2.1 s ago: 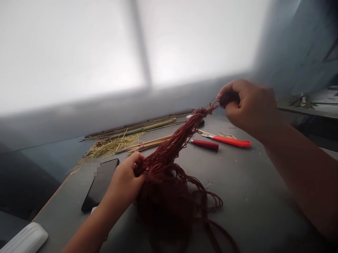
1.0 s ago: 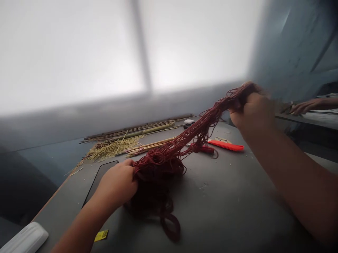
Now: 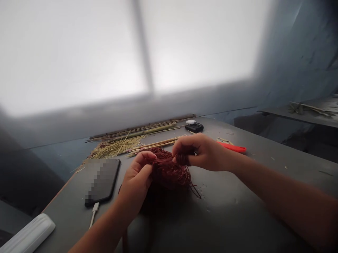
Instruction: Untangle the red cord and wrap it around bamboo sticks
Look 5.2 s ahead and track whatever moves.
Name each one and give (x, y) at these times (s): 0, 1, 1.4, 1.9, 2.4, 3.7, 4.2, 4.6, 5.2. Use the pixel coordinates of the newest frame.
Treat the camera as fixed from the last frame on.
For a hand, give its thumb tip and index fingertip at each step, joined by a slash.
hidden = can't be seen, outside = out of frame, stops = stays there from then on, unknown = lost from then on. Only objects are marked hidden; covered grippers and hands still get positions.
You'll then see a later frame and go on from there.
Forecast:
large tangled bundle of red cord: (165, 179) (152, 176) (152, 177) (155, 179) (154, 178) (154, 181) stops
small coil of red cord: (183, 158) (189, 163) (188, 162) (189, 160) (190, 160) (184, 154) (181, 166) (179, 163) (181, 157)
left hand: (156, 165)/(155, 159) (164, 176)/(166, 175) (162, 172)/(161, 176) (149, 160)/(148, 164) (165, 180)/(165, 178) (157, 167)/(156, 173) (161, 174)/(150, 179) (160, 176)/(164, 170) (156, 171)/(153, 174)
right hand: (180, 160)/(172, 158) (185, 165)/(182, 171) (183, 165)/(182, 170) (183, 164)/(183, 167) (177, 164)/(183, 167) (168, 147)/(172, 153) (163, 163)/(171, 163) (160, 162)/(169, 161) (166, 158)/(172, 158)

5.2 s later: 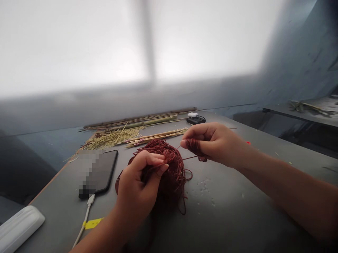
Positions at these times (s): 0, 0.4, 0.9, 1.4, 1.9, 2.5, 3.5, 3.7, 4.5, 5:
small coil of red cord: (195, 148) (189, 152) (196, 144) (202, 156) (192, 167) (186, 170) (190, 168) (190, 166) (196, 175) (196, 179)
left hand: (163, 163)/(161, 166) (170, 185)/(180, 196) (171, 171)/(166, 181) (172, 167)/(165, 161) (172, 168)/(168, 168) (169, 164)/(168, 163) (169, 171)/(169, 169) (170, 170)/(169, 169) (172, 169)/(171, 170) (172, 174)/(169, 166)
right hand: (176, 149)/(183, 148) (189, 151)/(178, 156) (188, 141)/(185, 146) (179, 156)/(190, 156) (186, 160)/(176, 166) (185, 163)/(175, 164) (185, 162)/(182, 165) (187, 159)/(185, 164) (185, 167)/(181, 169) (182, 171)/(181, 171)

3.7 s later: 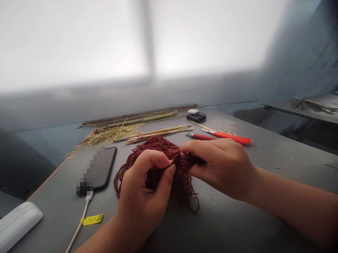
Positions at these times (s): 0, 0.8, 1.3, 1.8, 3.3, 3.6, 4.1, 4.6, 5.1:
small coil of red cord: (190, 163) (196, 173) (197, 176) (196, 178) (194, 171) (194, 174) (195, 169) (195, 167) (197, 161)
left hand: (169, 167)/(168, 166) (171, 166)/(170, 167) (172, 171)/(169, 162) (169, 174)/(170, 157) (163, 171)/(161, 168) (166, 175)/(166, 175) (162, 174)/(160, 175) (153, 160)/(148, 161) (158, 161)/(165, 160)
right hand: (187, 155)/(184, 161) (185, 164)/(181, 166) (182, 168)/(180, 168) (184, 175)/(182, 171) (188, 164)/(179, 166) (185, 167)/(178, 169) (192, 158)/(184, 163) (187, 159)/(180, 163) (188, 156)/(186, 161)

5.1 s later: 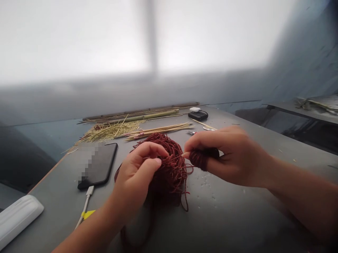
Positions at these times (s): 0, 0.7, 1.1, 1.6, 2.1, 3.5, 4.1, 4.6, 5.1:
large tangled bundle of red cord: (164, 170) (158, 166) (154, 170) (157, 169) (151, 166) (154, 168) (161, 177) (159, 177) (155, 177)
small coil of red cord: (200, 159) (190, 150) (188, 159) (187, 158) (180, 174) hidden hidden hidden hidden
bright red utility knife: (209, 129) (209, 129) (209, 129) (209, 129) (209, 129) (209, 129) (231, 135) (219, 113) (189, 155)
left hand: (160, 157)/(167, 157) (174, 160)/(168, 185) (190, 180)/(200, 189) (178, 158)/(168, 161) (175, 173)/(186, 164) (151, 138)/(159, 146) (153, 139)/(151, 155) (148, 140)/(147, 145) (159, 146)/(160, 149)
right hand: (191, 153)/(188, 158) (190, 147)/(183, 151) (179, 152)/(182, 155) (170, 157)/(178, 153) (169, 174)/(167, 136) (163, 189)/(169, 196) (215, 131)/(220, 131) (211, 118)/(212, 120) (184, 155)/(180, 162)

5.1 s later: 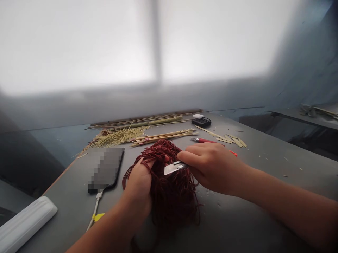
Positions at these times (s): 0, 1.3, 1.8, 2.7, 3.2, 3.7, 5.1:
large tangled bundle of red cord: (164, 181) (161, 178) (161, 177) stops
bright red utility knife: (195, 162) (190, 172) (190, 172) (193, 179) (196, 177) (207, 144) (213, 159)
right hand: (191, 161)/(187, 168) (188, 171)/(183, 178) (187, 175)/(187, 181) (185, 172)/(187, 185) (196, 178)/(194, 187) (203, 144)/(200, 148) (206, 117)/(205, 115)

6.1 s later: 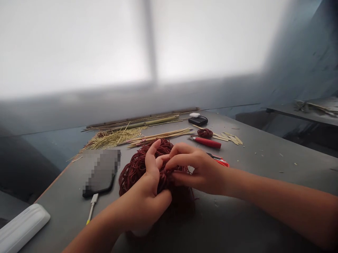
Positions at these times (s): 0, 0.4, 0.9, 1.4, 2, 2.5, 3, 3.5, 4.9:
large tangled bundle of red cord: (156, 177) (165, 177) (163, 178) (165, 177) (160, 167) (156, 165) (153, 165) stops
left hand: (173, 186)/(177, 160) (164, 154)/(158, 159) (165, 162)/(162, 159) (169, 156)/(161, 158) (173, 165)/(173, 172) (164, 164)/(161, 171) (168, 167)/(165, 173) (168, 175)/(168, 182) (172, 180)/(170, 188)
right hand: (169, 178)/(162, 176) (172, 162)/(175, 162) (175, 155)/(179, 149) (171, 167)/(170, 169) (174, 137)/(178, 146) (177, 131)/(180, 139) (171, 166)/(171, 169) (173, 167)/(170, 173) (174, 168)/(171, 176)

